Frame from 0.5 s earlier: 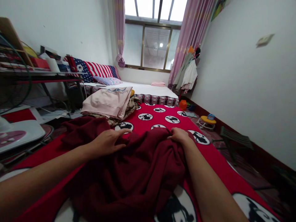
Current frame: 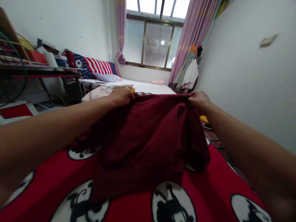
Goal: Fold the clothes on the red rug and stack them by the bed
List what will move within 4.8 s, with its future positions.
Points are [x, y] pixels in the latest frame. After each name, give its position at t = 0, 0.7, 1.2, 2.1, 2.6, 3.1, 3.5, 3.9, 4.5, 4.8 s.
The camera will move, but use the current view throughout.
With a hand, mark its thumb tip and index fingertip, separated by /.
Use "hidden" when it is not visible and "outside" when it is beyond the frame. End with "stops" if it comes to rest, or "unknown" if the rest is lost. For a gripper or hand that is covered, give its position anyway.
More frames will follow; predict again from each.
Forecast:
maroon sweatshirt: [146, 139] [140, 133] [141, 152] [147, 152] [152, 142] [152, 142] [150, 140] [152, 140] [145, 139] [142, 141]
left hand: [129, 102]/[134, 102] [127, 161]/[138, 159] [100, 149]/[107, 150] [131, 116]/[132, 117] [141, 118]/[140, 112] [151, 124]/[150, 119] [151, 122]/[147, 117] [148, 124]/[144, 119] [138, 130]/[134, 123] [138, 130]/[134, 123]
right hand: [185, 104]/[186, 101] [178, 147]/[173, 134] unknown

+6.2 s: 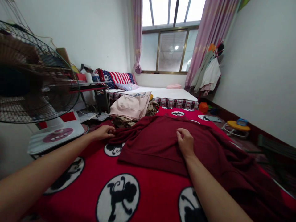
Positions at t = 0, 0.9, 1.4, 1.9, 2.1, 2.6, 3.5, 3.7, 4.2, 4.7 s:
maroon sweatshirt: [169, 143] [195, 146] [183, 143] [188, 145] [185, 146] [187, 146] [179, 144] [174, 143] [173, 142] [186, 146]
left hand: [116, 135]/[114, 135] [143, 156]/[147, 137] [153, 139]/[156, 137] [174, 142]/[175, 142] [173, 145]/[174, 142] [174, 145]/[175, 142] [169, 142]/[168, 135] [170, 145]/[167, 135] [173, 146]/[169, 134] [174, 146]/[170, 135]
right hand: [178, 132]/[175, 131] [173, 138]/[172, 131] [186, 124]/[182, 121] unknown

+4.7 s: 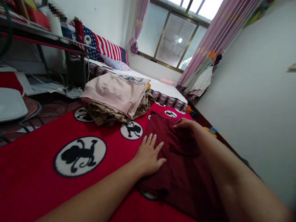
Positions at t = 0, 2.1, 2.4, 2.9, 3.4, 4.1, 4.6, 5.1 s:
maroon sweatshirt: [180, 160] hidden [184, 165] [175, 161] [173, 161] [171, 164] stops
left hand: [167, 160]/[163, 142] [166, 163]/[168, 147] [157, 136]/[153, 126] [143, 132]/[137, 120] [144, 123]/[138, 115] [144, 128]/[137, 130] [140, 124]/[138, 124] unknown

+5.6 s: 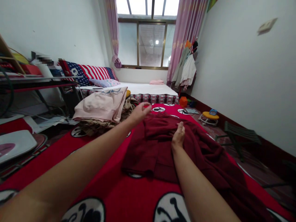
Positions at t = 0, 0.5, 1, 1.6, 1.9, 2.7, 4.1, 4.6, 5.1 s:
maroon sweatshirt: [164, 148] [165, 147] [168, 146] [165, 149] [165, 151] [162, 147] [162, 151] [161, 141] [165, 147]
left hand: [152, 106]/[151, 106] [145, 131]/[149, 131] [146, 132]/[145, 130] [148, 134]/[145, 125] [146, 132]/[145, 126] [145, 134]/[150, 133] [138, 132]/[143, 128] [139, 132]/[140, 129] [143, 131]/[141, 125]
right hand: [182, 122]/[176, 123] [182, 123]/[180, 121] [170, 120]/[168, 115] [156, 115]/[157, 112] [149, 116]/[148, 115] [146, 110]/[143, 108] [157, 145]/[145, 146] [163, 160]/[152, 162] [161, 125]/[164, 121]

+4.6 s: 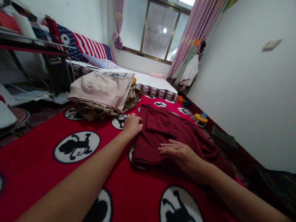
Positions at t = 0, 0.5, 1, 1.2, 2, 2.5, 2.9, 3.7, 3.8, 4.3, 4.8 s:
maroon sweatshirt: [166, 137] [166, 142] [163, 141] [164, 141] [172, 137] [176, 143] [179, 144] [163, 138] stops
left hand: [142, 125]/[143, 122] [147, 124]/[144, 118] [138, 122]/[139, 116] [143, 122]/[141, 116] [142, 121]/[141, 114] [160, 143]/[162, 134] [160, 143]/[161, 134] [156, 129]/[151, 124] [156, 132]/[151, 123] [147, 128]/[143, 123] [147, 110]/[145, 112]
right hand: [169, 156]/[158, 156] [166, 121]/[168, 117] [163, 114]/[163, 110] [164, 116]/[166, 112] [152, 153]/[148, 154] [208, 149]/[211, 144] [232, 155]/[236, 157] [188, 157]/[186, 144] [199, 163]/[199, 147] [197, 158]/[198, 155] [201, 155]/[196, 153]

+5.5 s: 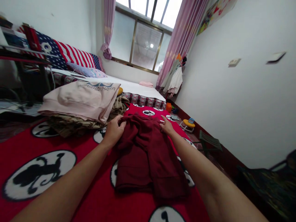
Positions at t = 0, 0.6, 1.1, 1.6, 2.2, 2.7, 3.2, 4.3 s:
left hand: [126, 121]/[127, 119] [145, 139]/[147, 132] [137, 140]/[144, 134] [136, 141]/[138, 141] [117, 129]/[109, 127] [71, 104]/[70, 101] [107, 65]/[110, 70] [136, 131]/[139, 130]

